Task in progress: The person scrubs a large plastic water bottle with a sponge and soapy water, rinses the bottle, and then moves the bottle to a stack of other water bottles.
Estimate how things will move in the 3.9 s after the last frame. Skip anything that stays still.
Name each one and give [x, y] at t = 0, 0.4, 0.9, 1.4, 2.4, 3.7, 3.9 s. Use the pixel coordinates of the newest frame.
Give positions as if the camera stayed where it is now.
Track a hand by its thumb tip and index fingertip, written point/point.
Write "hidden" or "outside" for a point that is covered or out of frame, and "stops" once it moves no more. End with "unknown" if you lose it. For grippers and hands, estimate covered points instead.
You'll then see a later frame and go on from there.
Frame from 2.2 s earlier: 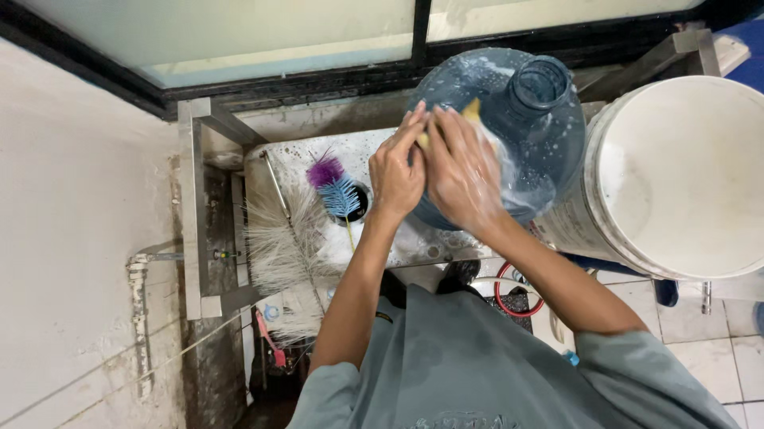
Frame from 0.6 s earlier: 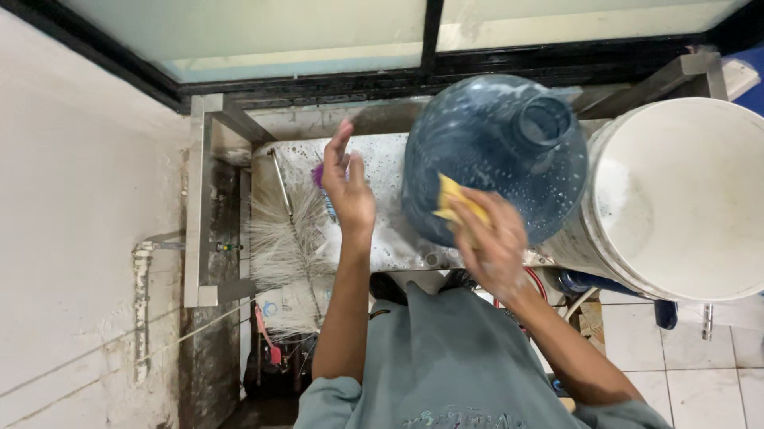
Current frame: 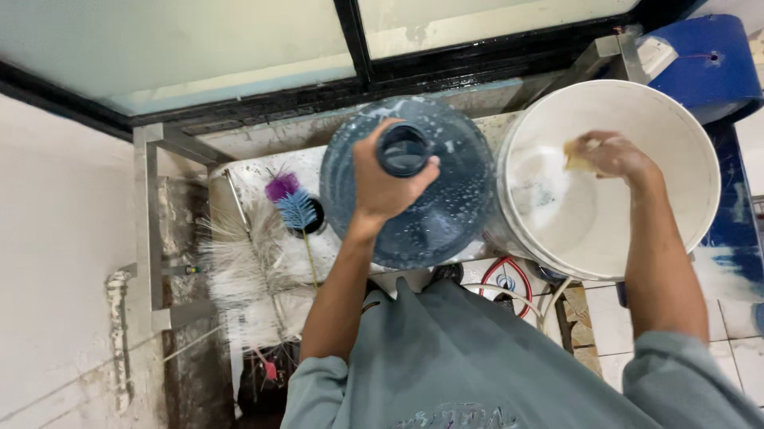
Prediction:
light blue large water bottle: [408, 181] [362, 194] [320, 198] [310, 195] [288, 204] [306, 220] [324, 243]
yellow sponge: [579, 155] [558, 193] [461, 93] [309, 174] [343, 164] [411, 187] [384, 154]
left hand: [439, 159]/[423, 140] [265, 182]/[242, 169] [222, 202]/[198, 186] [246, 175]/[236, 168] [169, 235]/[160, 227] [175, 269]/[178, 260] [187, 265]/[192, 256]
right hand: [575, 149]/[574, 146] [534, 185]/[550, 192] [472, 91]/[465, 58] [310, 204]/[308, 174] [329, 177]/[346, 163] [413, 188]/[409, 176] [392, 153]/[384, 158]

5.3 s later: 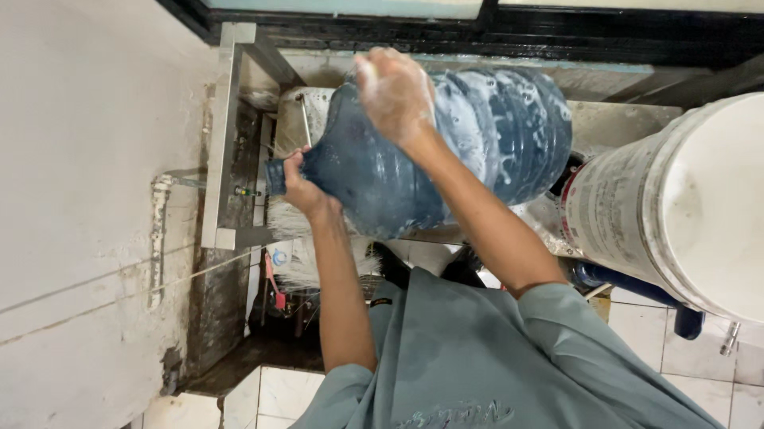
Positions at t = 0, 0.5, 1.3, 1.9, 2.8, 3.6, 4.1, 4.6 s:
light blue large water bottle: [436, 145] [435, 141] [423, 148] [406, 160] [438, 169] [432, 151] [428, 167] [432, 168]
yellow sponge: [370, 81] [369, 77] [444, 107] [508, 91] hidden [405, 187] [505, 150] [558, 103]
left hand: [295, 158]/[296, 154] [297, 147]/[298, 145] [285, 157]/[291, 155] [277, 180]/[283, 173] [293, 152]/[305, 149] [286, 156]/[291, 153] [285, 168]/[288, 164] [289, 172]/[292, 167]
right hand: [359, 84]/[370, 90] [347, 72]/[363, 67] [444, 113]/[457, 103] [503, 89]/[519, 83] [549, 188]/[541, 178] [394, 221]/[400, 181] [494, 146]/[516, 134] [552, 118]/[554, 117]

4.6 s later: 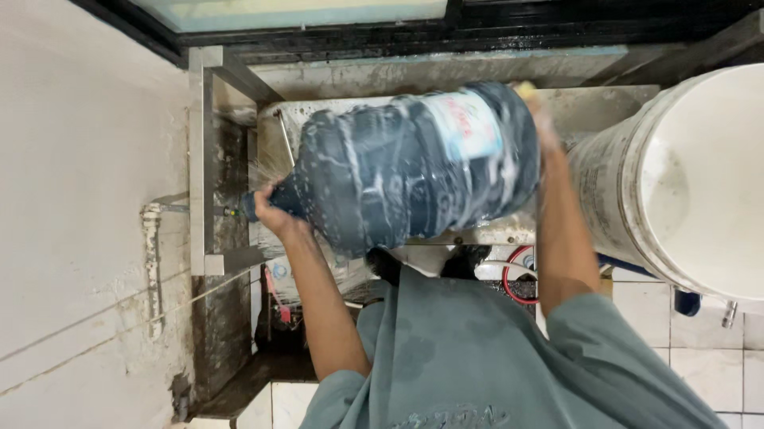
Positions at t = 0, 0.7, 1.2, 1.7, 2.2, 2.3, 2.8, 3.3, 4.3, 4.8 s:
light blue large water bottle: [408, 169] [410, 179] [417, 167] [414, 145] [417, 127] [422, 133] [438, 127] [406, 149] [574, 288] outside
yellow sponge: [524, 93] [491, 94] [462, 95] [419, 210] [359, 210] [376, 223] [470, 129] [576, 130] [723, 191] [723, 191]
left hand: [268, 188]/[271, 182] [276, 192]/[287, 192] [275, 170]/[268, 160] [266, 162]/[271, 158] [268, 144]/[275, 149] [271, 140]/[272, 146] [310, 125]/[297, 123] [265, 170]/[272, 163] [683, 359]/[706, 336] outside
right hand: [520, 109]/[522, 107] [504, 132]/[496, 133] [457, 102]/[460, 97] [402, 199]/[407, 184] [343, 222]/[353, 207] [362, 212]/[373, 197] [445, 155]/[450, 133] [570, 138]/[566, 127] [651, 388]/[647, 368] outside

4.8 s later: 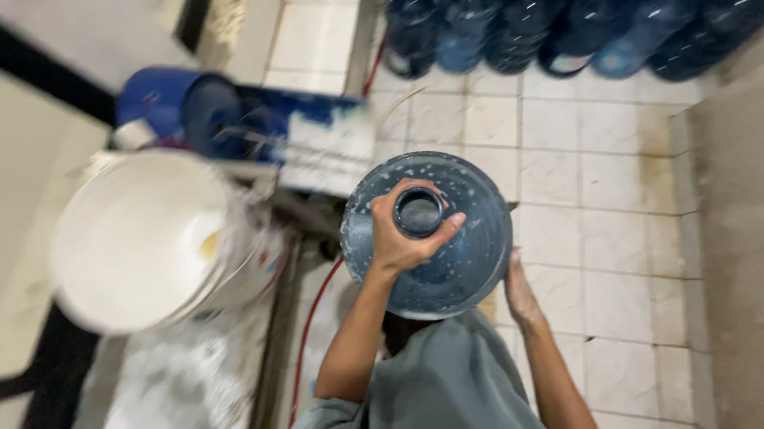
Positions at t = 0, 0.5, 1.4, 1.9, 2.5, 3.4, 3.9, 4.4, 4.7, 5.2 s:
light blue large water bottle: [426, 235] [539, 83] outside outside outside outside hidden hidden hidden hidden
left hand: [459, 216]/[439, 196] [595, 65]/[603, 26] outside outside outside outside [539, 79]/[552, 84] [458, 133]/[461, 142] [464, 102]/[466, 111] [505, 94]/[510, 100]
right hand: [517, 248]/[487, 235] [584, 112]/[595, 97] outside outside outside [546, 155]/[562, 172] [460, 141]/[458, 159] [424, 153]/[426, 164] [433, 119]/[435, 131] [454, 125]/[455, 135]

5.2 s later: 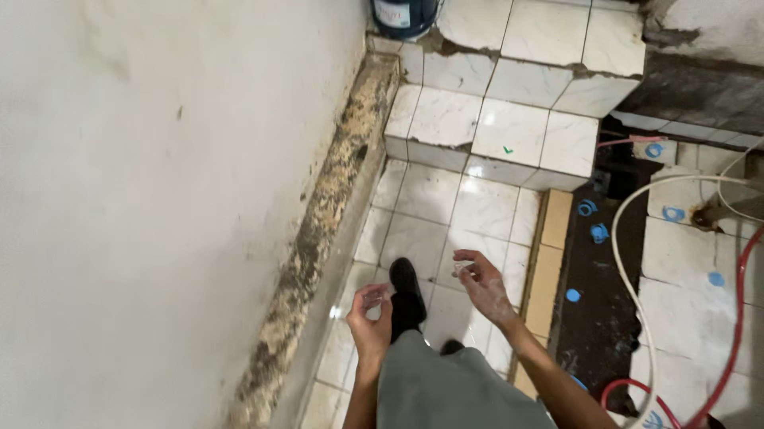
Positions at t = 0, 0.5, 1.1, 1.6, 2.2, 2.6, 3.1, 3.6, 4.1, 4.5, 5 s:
dark blue large water bottle: [403, 14] [403, 14] [403, 14] outside [522, 140] [671, 250] outside hidden hidden hidden hidden
left hand: [388, 295]/[382, 286] [431, 220]/[424, 207] [394, 11]/outside outside [604, 87]/[615, 65] outside unknown
right hand: [459, 269]/[457, 258] [527, 245]/[525, 230] [492, 80]/[491, 61] [508, 34]/[516, 20] [594, 138]/[642, 135] outside outside unknown

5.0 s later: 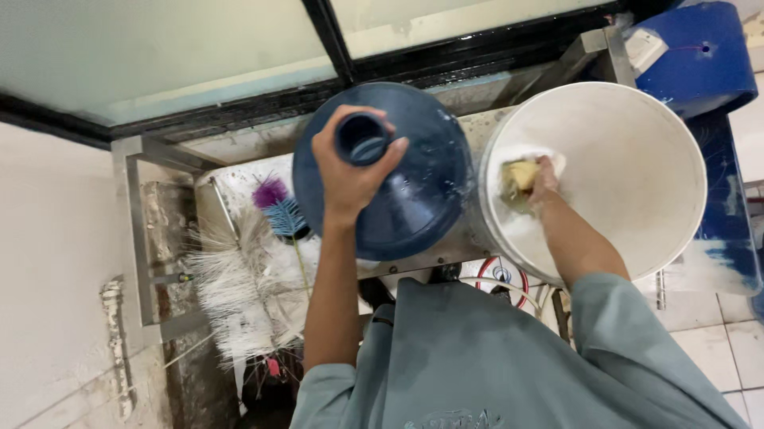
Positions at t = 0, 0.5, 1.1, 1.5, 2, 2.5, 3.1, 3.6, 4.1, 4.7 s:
yellow sponge: [521, 179] [538, 115] [333, 147] [404, 170] [303, 132] [364, 263] [390, 249] [315, 144] [517, 168] [529, 199]
dark blue large water bottle: [382, 170] [334, 229] [352, 220] [330, 217] [344, 214] [374, 213] [359, 211] [340, 221] [368, 221] [331, 254]
left hand: [404, 141]/[383, 121] [381, 170]/[358, 154] [397, 191]/[360, 138] [350, 208]/[322, 163] [358, 205]/[312, 160] [391, 224]/[369, 154] [386, 213]/[354, 152] [379, 214]/[304, 180] [396, 169]/[373, 151] [182, 277]/[168, 269]
right hand: [533, 153]/[514, 159] [596, 74]/[543, 62] [347, 128]/[349, 97] [396, 168]/[413, 138] [314, 145]/[296, 122] [362, 280]/[343, 255] [376, 251]/[382, 225] [326, 145]/[315, 125] [521, 161]/[516, 143] [516, 192]/[522, 192]

